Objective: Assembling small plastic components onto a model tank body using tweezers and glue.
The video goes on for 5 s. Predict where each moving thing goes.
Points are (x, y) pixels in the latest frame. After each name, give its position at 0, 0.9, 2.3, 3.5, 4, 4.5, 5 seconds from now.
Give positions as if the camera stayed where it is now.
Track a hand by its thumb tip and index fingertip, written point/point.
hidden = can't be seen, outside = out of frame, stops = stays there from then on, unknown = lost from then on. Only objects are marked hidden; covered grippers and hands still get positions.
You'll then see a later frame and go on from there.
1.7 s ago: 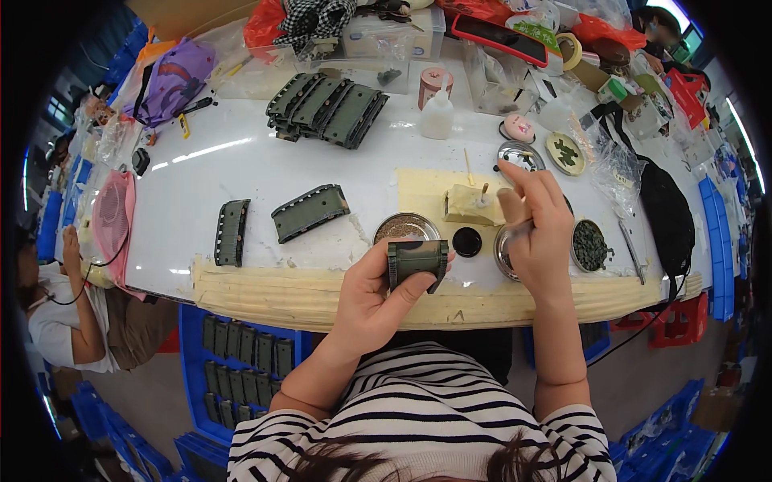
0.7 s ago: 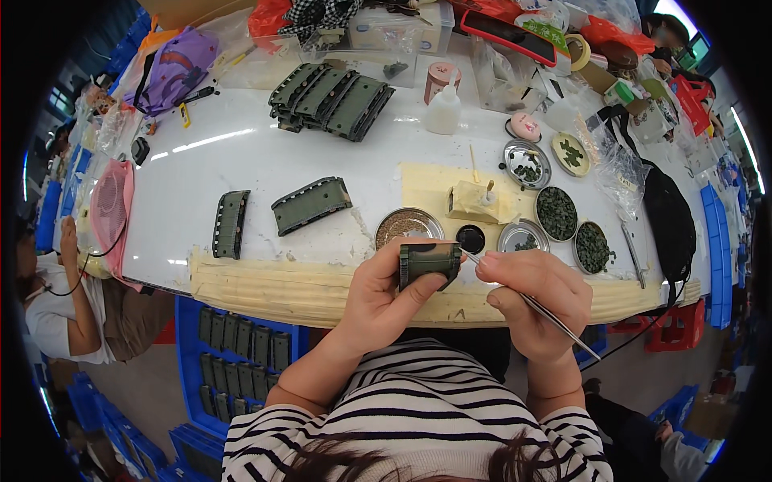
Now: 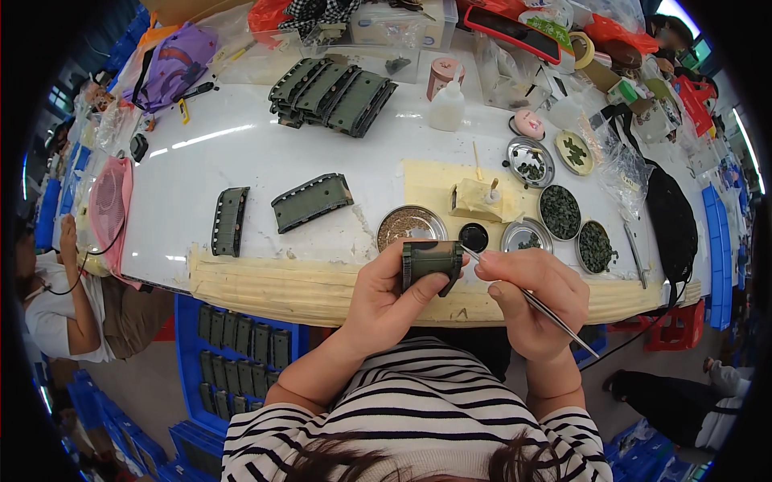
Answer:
metal tweezers: (531, 300) (495, 320) (541, 301) (493, 303) (492, 304) (495, 312) (494, 320)
green model tank body: (432, 264) (442, 271) (199, 223) (197, 230) stops
green model tank body: (311, 201) (311, 201) (311, 201) (411, 267) (413, 270) (416, 269) (427, 267)
left hand: (440, 280)/(449, 247) (447, 289)/(455, 258) (204, 209)/(183, 207) (446, 291)/(373, 229) (451, 298)/(379, 233) (423, 292)/(399, 248) (426, 290)/(405, 252)
right hand: (480, 287)/(487, 261) (447, 314)/(450, 277) (493, 299)/(506, 269) (444, 308)/(455, 293) (446, 316)/(459, 296) (452, 347)/(460, 298) (485, 357)/(485, 272)

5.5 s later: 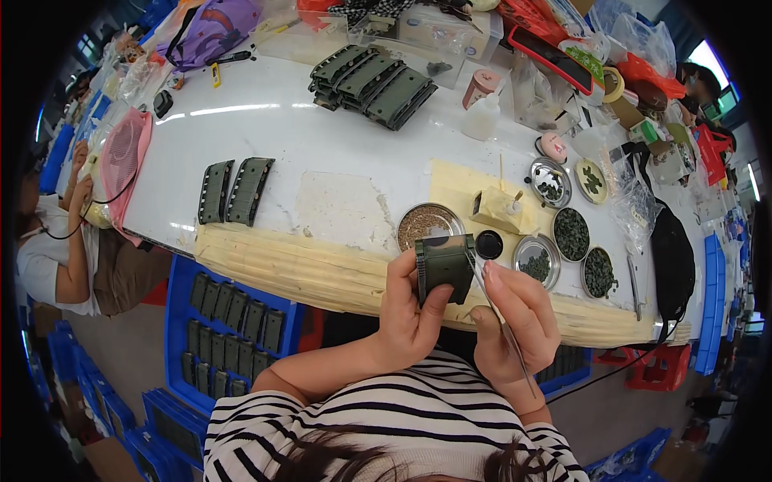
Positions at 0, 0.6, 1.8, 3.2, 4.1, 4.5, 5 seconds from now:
metal tweezers: (499, 318) hidden (493, 316) (502, 321) (502, 308) (528, 309) (507, 312)

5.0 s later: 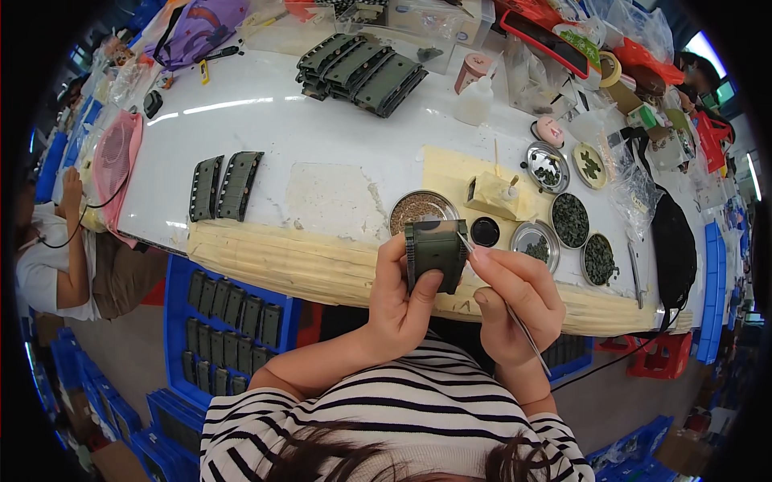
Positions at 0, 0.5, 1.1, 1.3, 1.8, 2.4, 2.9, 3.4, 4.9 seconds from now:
metal tweezers: (504, 302) (473, 313) (470, 315) (470, 317) (480, 314) (534, 295) (551, 224) (568, 235) (538, 222)
green model tank body: (434, 254) (428, 255) (427, 256) (427, 258) (430, 255) (429, 248) (428, 281) (434, 272) (417, 256)
left hand: (435, 277)/(420, 230) (432, 284)/(414, 240) (435, 284)/(414, 245) (433, 284)/(412, 248) (435, 280)/(417, 243) (429, 269)/(417, 226) (412, 262)/(460, 237) (412, 240)/(489, 267) (453, 291)/(411, 229)
right hand: (465, 289)/(476, 255) (443, 291)/(454, 260) (439, 291)/(450, 261) (443, 293)/(451, 261) (457, 291)/(463, 255) (499, 282)/(506, 247) (529, 196)/(539, 176) (527, 205)/(542, 190) (521, 194)/(529, 178)

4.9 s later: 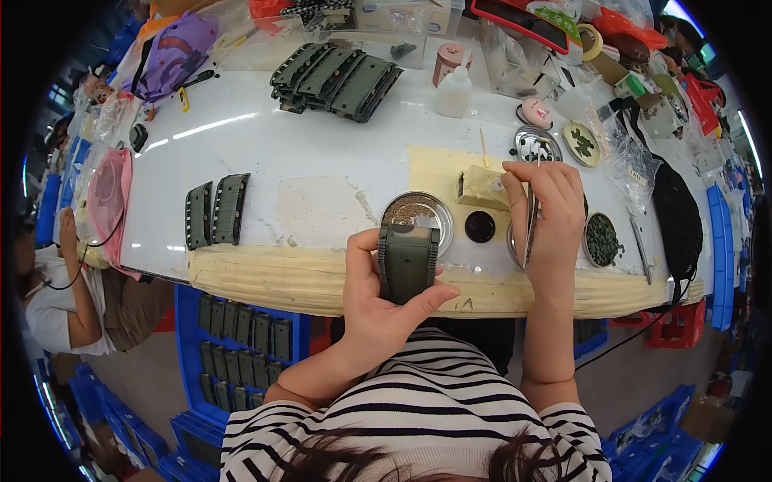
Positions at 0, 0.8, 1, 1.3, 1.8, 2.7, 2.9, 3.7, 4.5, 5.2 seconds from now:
metal tweezers: (532, 211) (556, 227) (563, 230) (560, 232) (574, 254) (516, 320) (511, 323) (573, 264) (570, 253) (574, 265)
green model tank body: (408, 263) (251, 205) (249, 212) stops
green model tank body: (297, 66) (297, 66) (297, 66) (292, 69) (321, 111) (443, 296) (439, 286) (435, 277) (446, 276) (443, 267)
left hand: (451, 293)/(401, 235) (263, 206)/(239, 194) (261, 185)/(241, 170) (299, 65)/(279, 51) (321, 133)/(300, 64) (402, 346)/(433, 235) (412, 318)/(431, 238) (433, 275)/(421, 223) (427, 269)/(439, 278) (447, 279)/(456, 267)
right hand: (511, 184)/(517, 166) (530, 187)/(535, 174) (532, 192)/(541, 178) (530, 193)/(539, 179) (512, 245)/(551, 226) (463, 337)/(498, 318) (447, 330)/(494, 320) (536, 252)/(539, 239) (535, 241)/(533, 237) (537, 251)/(528, 247)

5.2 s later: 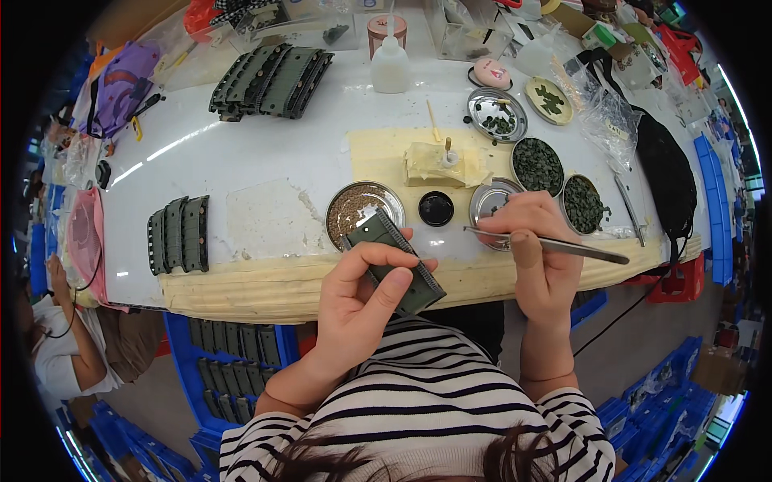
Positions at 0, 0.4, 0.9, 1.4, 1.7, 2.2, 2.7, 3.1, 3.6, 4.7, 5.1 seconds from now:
metal tweezers: (549, 243) (510, 280) (509, 255) (511, 262) (529, 258) (519, 307) (515, 291) (512, 291) (510, 284) (499, 312) (502, 310)
green model tank body: (394, 263) (394, 257) (396, 261) (393, 261) (394, 259) (366, 257) (365, 258) (366, 258) hidden (371, 261) (369, 258)
left hand: (402, 275)/(412, 259) (409, 268)/(415, 257) (405, 273)/(413, 262) (406, 274)/(414, 263) (400, 267)/(368, 201) (354, 248)/(355, 214) (350, 252)/(366, 215) (352, 253)/(365, 216) unknown
right hand: (502, 231)/(491, 227) (458, 273)/(434, 259) (469, 253)/(435, 254) (460, 258)/(434, 261) (517, 246)/(458, 247) (510, 315)/(454, 284) (479, 285)/(443, 267) (472, 279)/(442, 266) (460, 277)/(438, 263) (449, 301)/(434, 280) (454, 315)/(437, 279)

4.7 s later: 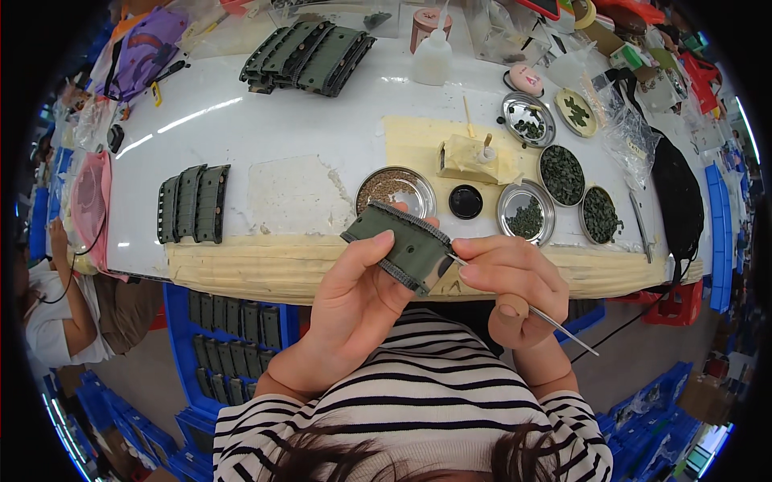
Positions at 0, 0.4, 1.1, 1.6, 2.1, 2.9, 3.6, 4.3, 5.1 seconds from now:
metal tweezers: (526, 305) (531, 302) (533, 311) (534, 314) (537, 299) (478, 226) (449, 204) (467, 265) (498, 261)
green model tank body: (399, 246) (398, 242) (399, 245) (405, 250) (406, 239) (308, 222) (319, 224) (400, 263) (382, 225)
left hand: (379, 233)/(400, 206) (379, 233)/(402, 196) (384, 236)/(404, 198) (380, 241)/(412, 202) (380, 229)/(411, 192) (291, 210)/(301, 177) (297, 208)/(306, 183) (367, 214)/(393, 235) (379, 229)/(395, 236)
right hand: (478, 290)/(466, 268) (484, 304)/(472, 266) (505, 339)/(471, 279) (502, 347)/(472, 288) (497, 325)/(476, 272) (433, 223)/(426, 213) (406, 201)/(405, 193) (412, 290)/(399, 241) (453, 245)/(419, 236)

